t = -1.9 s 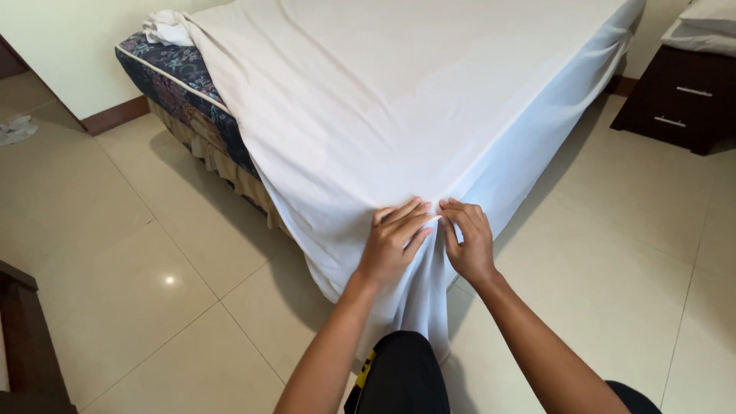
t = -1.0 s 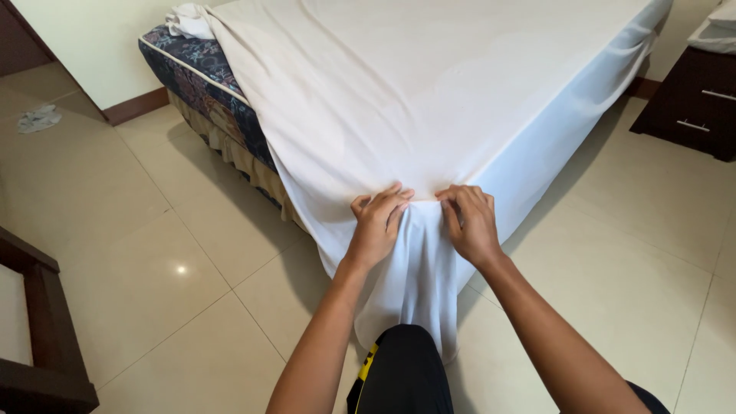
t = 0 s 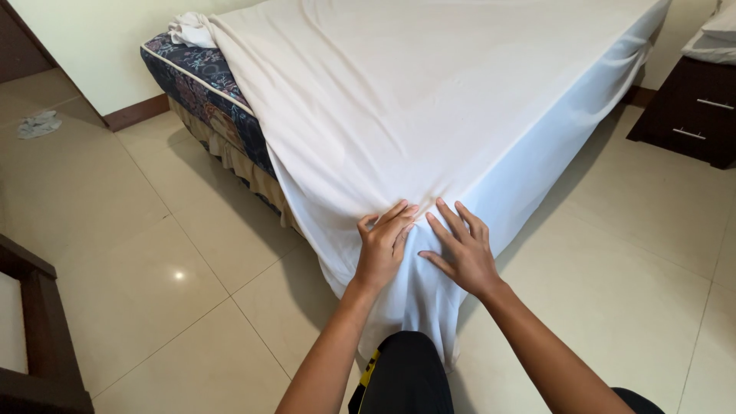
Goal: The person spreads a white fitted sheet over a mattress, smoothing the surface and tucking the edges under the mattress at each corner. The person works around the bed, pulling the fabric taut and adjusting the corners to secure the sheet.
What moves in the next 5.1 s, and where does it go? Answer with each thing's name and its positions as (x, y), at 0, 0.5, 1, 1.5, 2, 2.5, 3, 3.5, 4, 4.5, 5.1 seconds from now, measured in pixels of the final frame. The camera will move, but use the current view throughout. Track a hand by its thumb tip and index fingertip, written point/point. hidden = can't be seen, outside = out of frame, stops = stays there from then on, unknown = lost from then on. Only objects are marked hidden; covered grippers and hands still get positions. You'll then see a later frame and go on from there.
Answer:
white bed sheet: (420, 115) (419, 118) (422, 115) (423, 120) (419, 120) (422, 115) (419, 116) (418, 112) (394, 94) (384, 79) (379, 81)
left hand: (407, 226)/(415, 214) (420, 252)/(417, 219) (409, 240)/(420, 225) (411, 242)/(422, 227) (412, 248)/(423, 234) (415, 240)/(412, 221) (406, 189)/(403, 171) (390, 193)/(395, 175) (382, 191)/(381, 163) (392, 177)/(391, 150) (379, 150)/(367, 136)
right hand: (423, 254)/(429, 216) (434, 241)/(424, 224) (437, 248)/(426, 231) (439, 249)/(427, 232) (441, 254)/(429, 238) (449, 223)/(451, 193) (428, 225)/(426, 202) (407, 185)/(406, 160) (387, 151)/(396, 129) (395, 146)/(405, 123) (402, 144)/(409, 122)

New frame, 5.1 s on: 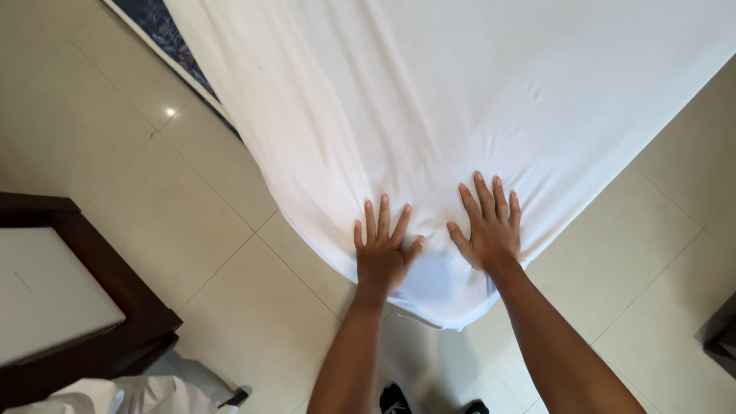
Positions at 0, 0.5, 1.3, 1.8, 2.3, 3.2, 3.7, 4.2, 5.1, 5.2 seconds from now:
white bed sheet: (431, 109) (422, 86) (395, 54) outside stops
left hand: (423, 241)/(408, 206) (419, 227)/(407, 196) (403, 219)/(395, 185) (280, 119)/(293, 80) outside outside outside outside outside outside
right hand: (450, 224)/(463, 185) (447, 215)/(462, 178) (431, 192)/(447, 158) (439, 134)/(474, 86) outside outside outside outside outside outside

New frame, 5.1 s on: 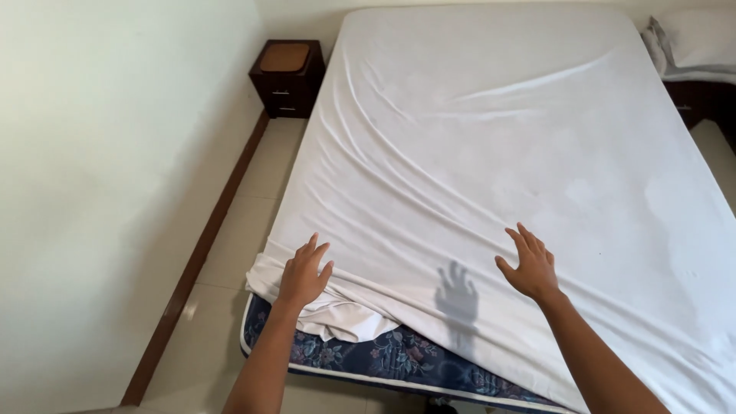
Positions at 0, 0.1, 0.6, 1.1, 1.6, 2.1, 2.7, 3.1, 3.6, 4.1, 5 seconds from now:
white bed sheet: (495, 184) (495, 184) (495, 184) (495, 184) (406, 193) (400, 192) (411, 183) (407, 187) (399, 184) stops
left hand: (331, 265)/(327, 245) (333, 258)/(329, 239) (339, 232)/(336, 219) (346, 224)/(345, 214) (352, 223)/(354, 203) (351, 214)/(354, 204) (350, 209)/(352, 204) (350, 208)/(351, 198) stops
right hand: (498, 260)/(508, 230) (491, 257)/(501, 227) (457, 231)/(465, 208) (415, 230)/(419, 210) (372, 234)/(386, 213) (378, 227)/(383, 210) (379, 222)/(379, 209) (374, 221)/(380, 208) (369, 219)/(382, 199) (369, 222)/(383, 202) (358, 225)/(371, 208)

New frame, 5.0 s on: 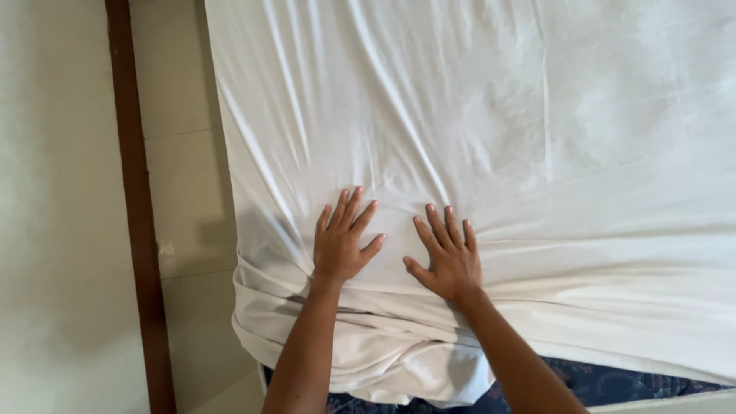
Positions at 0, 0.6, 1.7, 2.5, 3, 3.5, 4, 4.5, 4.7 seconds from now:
white bed sheet: (471, 167) (483, 167) (538, 179) (572, 179) (582, 192) (589, 187) (616, 182) (627, 180) (654, 173)
left hand: (383, 236)/(374, 201) (405, 236)/(396, 216) (510, 255)/(518, 234) (614, 297)/(602, 261) (636, 292)/(640, 265) (633, 291)/(641, 274) (652, 298)/(643, 273) (722, 295)/(728, 259) (726, 295)/(735, 258)
right hand: (406, 260)/(418, 217) (428, 265)/(434, 227) (534, 257)/(529, 231) (620, 293)/(629, 254) (659, 288)/(662, 262) (666, 284)/(665, 267) (675, 299)/(676, 275) (729, 294)/outside outside

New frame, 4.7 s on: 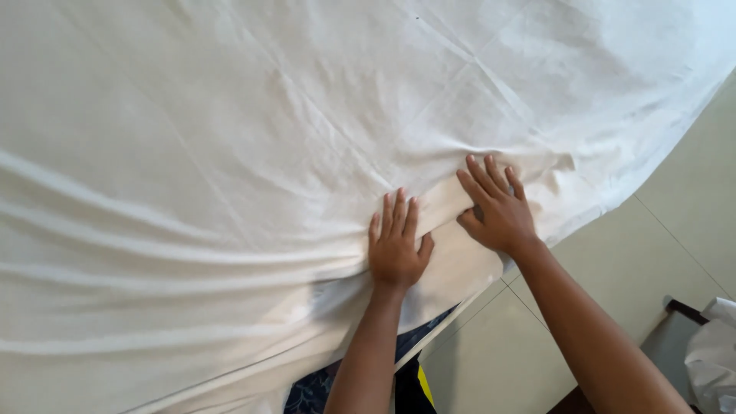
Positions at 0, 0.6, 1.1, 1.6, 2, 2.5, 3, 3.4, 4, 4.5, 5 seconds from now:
white bed sheet: (316, 155) (342, 130) (338, 132) (338, 133) (347, 145) (345, 141) (351, 143) (353, 140) (345, 146) (345, 150) (336, 154)
left hand: (428, 235)/(413, 198) (424, 233)/(416, 194) (423, 233)/(417, 195) (422, 227)/(420, 195) (425, 221)/(427, 193) (425, 237)/(426, 208) (419, 242)/(422, 211) (414, 246)/(417, 213) stops
right hand: (466, 212)/(461, 170) (472, 192)/(469, 161) (473, 193)/(469, 160) (467, 191)/(459, 170) (471, 189)/(463, 173) (466, 223)/(466, 193) (494, 259)/(504, 207) (471, 263)/(491, 191) (488, 278)/(490, 210) (471, 262)/(482, 210) (471, 278)/(474, 204)

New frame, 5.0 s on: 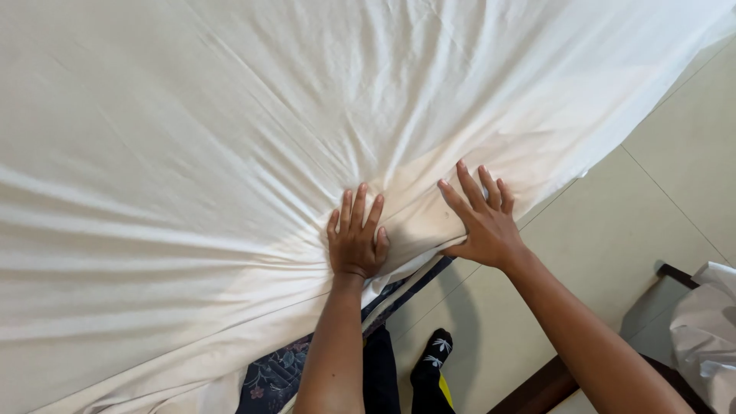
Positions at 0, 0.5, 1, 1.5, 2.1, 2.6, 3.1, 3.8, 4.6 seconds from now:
white bed sheet: (299, 138) (295, 145) (293, 147) (297, 141) (301, 145) (300, 142) (298, 146) (299, 155) (289, 154)
right hand: (441, 259)/(441, 184) (453, 237)/(426, 200) (455, 233)/(429, 196) (446, 236)/(438, 191) (475, 190)/(441, 162) (460, 183)/(435, 149) (435, 158)/(422, 142) (448, 185)/(441, 170) (428, 162)/(433, 165)

